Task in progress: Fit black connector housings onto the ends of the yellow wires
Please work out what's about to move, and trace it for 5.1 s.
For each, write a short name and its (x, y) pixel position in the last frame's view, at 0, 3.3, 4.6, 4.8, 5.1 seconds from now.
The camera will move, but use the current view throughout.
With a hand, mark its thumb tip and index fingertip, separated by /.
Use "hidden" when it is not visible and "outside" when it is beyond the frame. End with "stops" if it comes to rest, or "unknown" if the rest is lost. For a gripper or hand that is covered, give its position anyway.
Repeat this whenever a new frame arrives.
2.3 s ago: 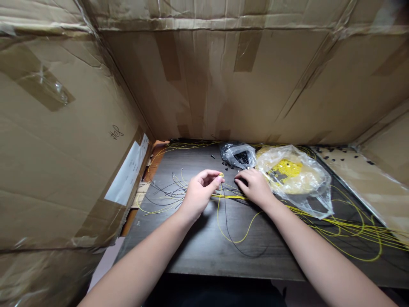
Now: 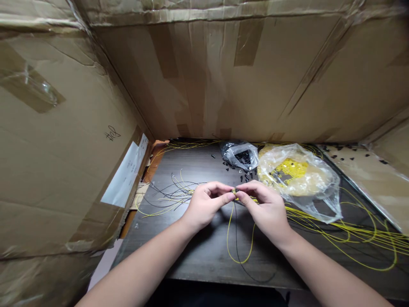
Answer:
left hand: (237, 197)/(234, 192) (218, 190)/(220, 192) unknown

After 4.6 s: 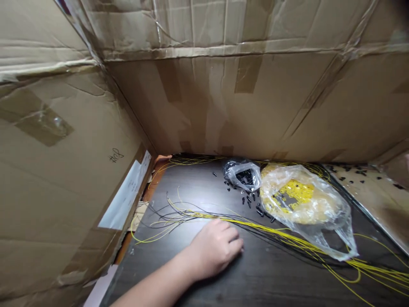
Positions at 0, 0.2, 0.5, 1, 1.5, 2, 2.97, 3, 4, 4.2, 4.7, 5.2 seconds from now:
single yellow wire: hidden hidden hidden (179, 200) (191, 198) (189, 202) (190, 200) (190, 200) (193, 197) (193, 197) (188, 202) (176, 213)

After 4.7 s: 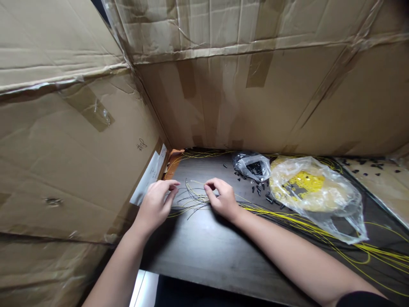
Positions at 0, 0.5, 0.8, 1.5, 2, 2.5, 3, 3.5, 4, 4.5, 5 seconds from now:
single yellow wire: (203, 184) (193, 192) (204, 186) (200, 192) (196, 193) (191, 194) (194, 193) (193, 196) (200, 198) (207, 189) (212, 179)
left hand: (176, 191)/(178, 185) (181, 196)/(181, 184) (170, 194)/(170, 193) (176, 190)/(179, 189) (194, 197)/(198, 196) (190, 199)/(194, 193) (188, 197)/(193, 193) (193, 197)/(194, 194) (166, 180)/(168, 180) (155, 203)/(159, 195) (228, 226)/(221, 199)
right hand: (206, 188)/(205, 189) (195, 193)/(196, 196) (206, 188)/(205, 190) (203, 195)/(202, 195) (199, 196)/(197, 197) (194, 198)/(189, 197) (197, 196)/(194, 196) (194, 202)/(188, 200) (202, 201)/(202, 207) (209, 192)/(208, 198) (214, 184)/(211, 189)

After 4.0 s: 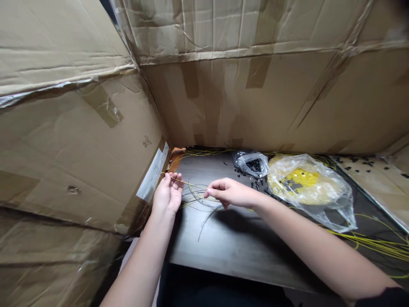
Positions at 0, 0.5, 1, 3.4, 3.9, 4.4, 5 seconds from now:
single yellow wire: (203, 190) (210, 182) (214, 172) hidden hidden hidden (230, 194)
left hand: (170, 175)/(172, 175) (161, 194)/(164, 188) (229, 216)/(222, 192) unknown
right hand: (205, 193)/(205, 199) (212, 185)/(210, 191) (217, 176)/(213, 182) unknown

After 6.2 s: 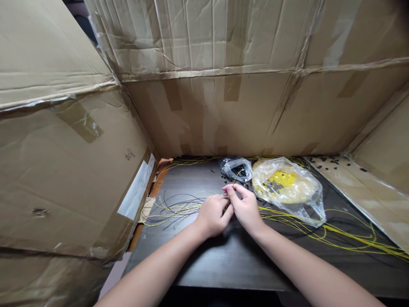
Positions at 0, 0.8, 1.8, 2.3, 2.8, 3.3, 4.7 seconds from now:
single yellow wire: (234, 182) (276, 232) (276, 233) (277, 234) (279, 238) stops
left hand: (232, 205)/(232, 208) (219, 194)/(219, 199) (218, 192)/(218, 196) (219, 194)/(219, 198) (220, 194)/(218, 197) (214, 190)/(214, 193) (223, 196)/(223, 198)
right hand: (227, 187)/(222, 191) (221, 205)/(217, 203) (222, 205)/(221, 207) (223, 201)/(223, 207) (222, 204)/(221, 208) (224, 201)/(224, 207) (223, 197)/(223, 203)

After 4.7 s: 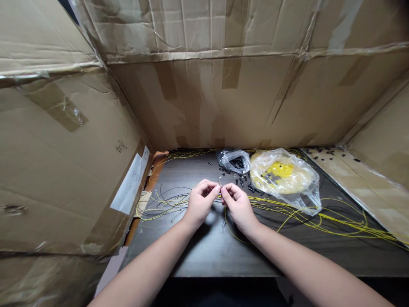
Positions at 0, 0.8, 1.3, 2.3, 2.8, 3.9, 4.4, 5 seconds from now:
single yellow wire: (280, 229) (283, 230) (282, 228) (275, 244) (269, 239) (268, 219) (261, 208) (242, 205)
single black wire: (225, 213) (227, 219) (223, 226) (223, 169) (244, 134) hidden hidden (224, 190)
left hand: (221, 188)/(221, 190) (222, 187)/(224, 188) (216, 183)/(218, 184) (213, 185)/(215, 189) (209, 181)/(210, 183) (204, 178)/(206, 180) (205, 179)/(207, 182) (218, 188)/(219, 194)
right hand: (222, 189)/(221, 195) (219, 192)/(220, 199) (215, 196)/(214, 204) (232, 154)/(232, 165) (269, 126)/(267, 139) unknown

